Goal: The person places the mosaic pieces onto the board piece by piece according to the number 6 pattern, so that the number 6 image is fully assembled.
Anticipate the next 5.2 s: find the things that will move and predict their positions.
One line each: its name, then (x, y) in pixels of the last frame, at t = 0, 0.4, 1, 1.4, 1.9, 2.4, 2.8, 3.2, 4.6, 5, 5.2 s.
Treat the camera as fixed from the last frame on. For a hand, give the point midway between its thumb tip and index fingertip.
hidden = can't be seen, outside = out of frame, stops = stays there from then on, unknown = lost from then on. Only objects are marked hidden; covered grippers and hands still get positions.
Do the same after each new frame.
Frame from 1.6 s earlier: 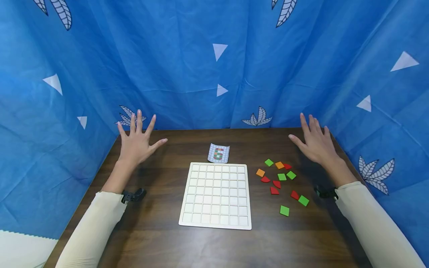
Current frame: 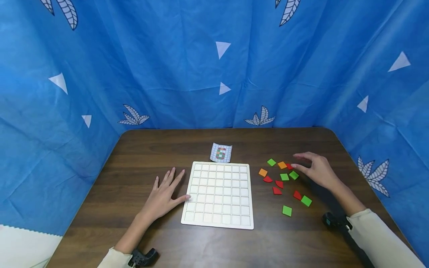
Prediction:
red quarter-circle mosaic piece: (290, 166) (290, 166) (289, 166) (290, 165) (288, 166) (287, 164) (288, 164) (287, 164) (260, 166) (248, 169) (242, 171)
right hand: (295, 162) (294, 166) (292, 169) (291, 169) (290, 169) (290, 166) (291, 166) (292, 166) (262, 168) (250, 171) (244, 172)

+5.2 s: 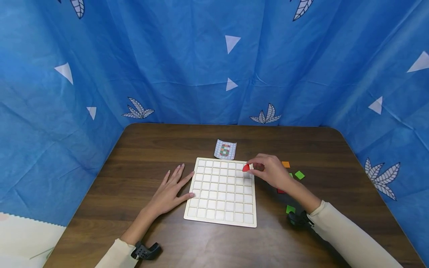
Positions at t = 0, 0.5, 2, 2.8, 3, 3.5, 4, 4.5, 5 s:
red quarter-circle mosaic piece: (246, 168) (236, 170) (218, 172) stops
right hand: (248, 170) (237, 173) (218, 173) (217, 173) (217, 173) (217, 173) (215, 172) (215, 173) (221, 168)

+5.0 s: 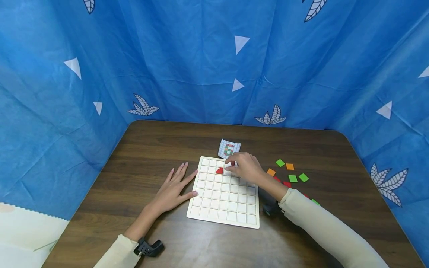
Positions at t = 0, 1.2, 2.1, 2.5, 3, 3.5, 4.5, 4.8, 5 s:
orange square mosaic piece: (290, 167) (290, 167) (290, 167) (290, 167) (290, 167) (291, 166) (266, 167) (252, 170) (245, 171)
right hand: (225, 168) (272, 166) (286, 166) (288, 167) (291, 170) (293, 168) (267, 170) (254, 172) (246, 173)

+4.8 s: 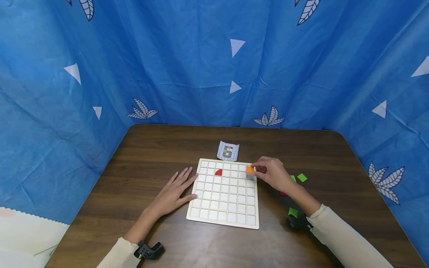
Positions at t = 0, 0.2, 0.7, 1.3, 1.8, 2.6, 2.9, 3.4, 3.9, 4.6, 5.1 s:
orange square mosaic piece: (250, 170) (243, 172) (231, 173) (226, 173) stops
red quarter-circle mosaic piece: (282, 194) (282, 194) (282, 194) (282, 194) (282, 194) (282, 194) (282, 194) (282, 194) (282, 194) (282, 191) (281, 183)
right hand: (252, 172) (244, 174) (232, 176) (227, 175) (226, 175) (270, 170) (282, 180) (284, 192) (284, 192) (281, 195) (280, 186)

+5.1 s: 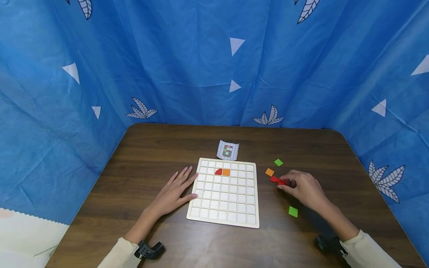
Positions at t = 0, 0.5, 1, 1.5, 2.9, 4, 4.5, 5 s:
red quarter-circle mosaic piece: (281, 182) (257, 177) (238, 174) (235, 172) stops
right hand: (280, 186) (256, 180) (236, 178) (232, 175) (232, 174) (256, 166) (274, 170) (292, 172)

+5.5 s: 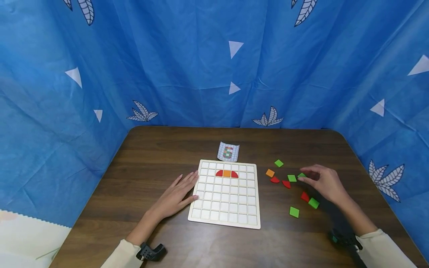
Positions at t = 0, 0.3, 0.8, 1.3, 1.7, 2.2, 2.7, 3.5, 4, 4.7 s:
green square mosaic piece: (302, 176) (302, 176) (302, 177) (303, 177) (301, 174) (294, 171) (282, 173) (247, 179) (231, 182) (218, 181)
right hand: (302, 177) (305, 179) (305, 182) (305, 181) (305, 178) (298, 175) (284, 177) (248, 184) (232, 186) (219, 185)

